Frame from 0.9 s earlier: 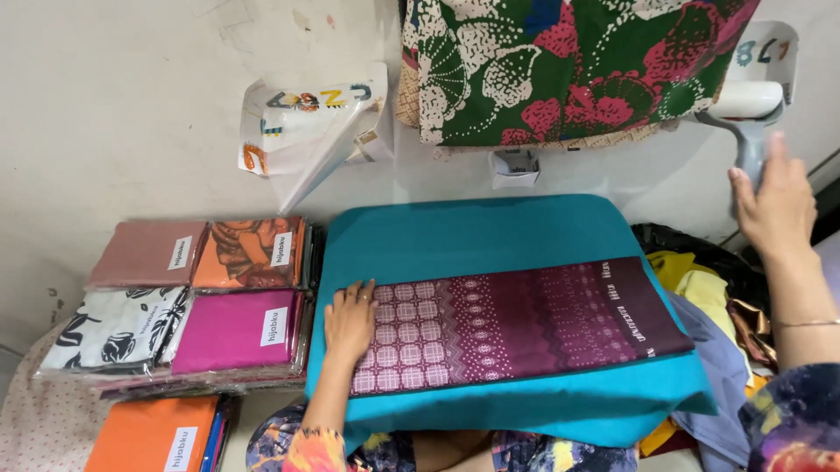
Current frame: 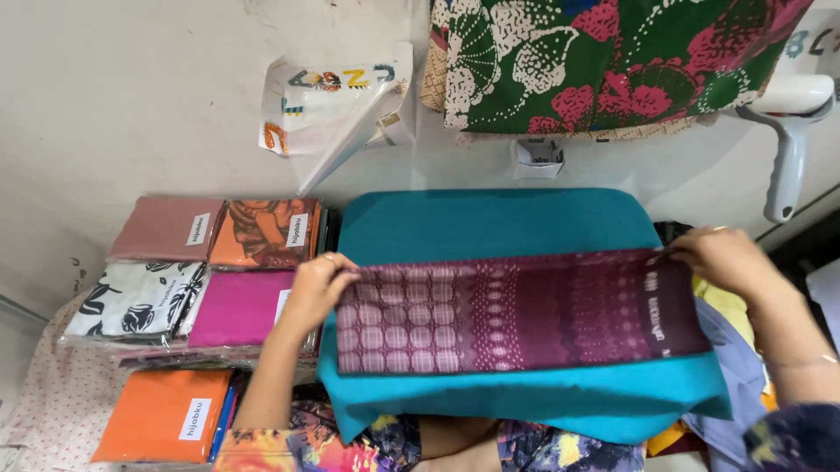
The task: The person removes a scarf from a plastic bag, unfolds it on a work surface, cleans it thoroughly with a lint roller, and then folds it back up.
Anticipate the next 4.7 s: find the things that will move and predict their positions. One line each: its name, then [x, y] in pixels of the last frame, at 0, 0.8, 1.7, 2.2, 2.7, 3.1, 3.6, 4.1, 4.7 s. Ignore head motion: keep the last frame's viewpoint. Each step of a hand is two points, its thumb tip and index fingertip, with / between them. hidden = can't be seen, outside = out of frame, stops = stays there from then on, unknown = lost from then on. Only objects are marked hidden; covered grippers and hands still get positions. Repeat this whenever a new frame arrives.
maroon patterned scarf: [518, 312] [512, 298] stops
lint roller with grey handle: [791, 115] [791, 115] [409, 286] [444, 346] [488, 322] [541, 249] [624, 266] [655, 333] [669, 338]
left hand: [355, 273]/[356, 272] [378, 323]/[377, 318] [367, 291]/[356, 262] [386, 291]/[382, 263] [420, 304]/[396, 272] stops
right hand: [681, 259]/[670, 249] [815, 214]/[811, 204] [439, 321]/[420, 293] [473, 393]/[458, 351] [502, 371]/[498, 326] [547, 289]/[550, 259] [622, 310]/[629, 280] [654, 389]/[666, 346] [671, 389]/[681, 348]

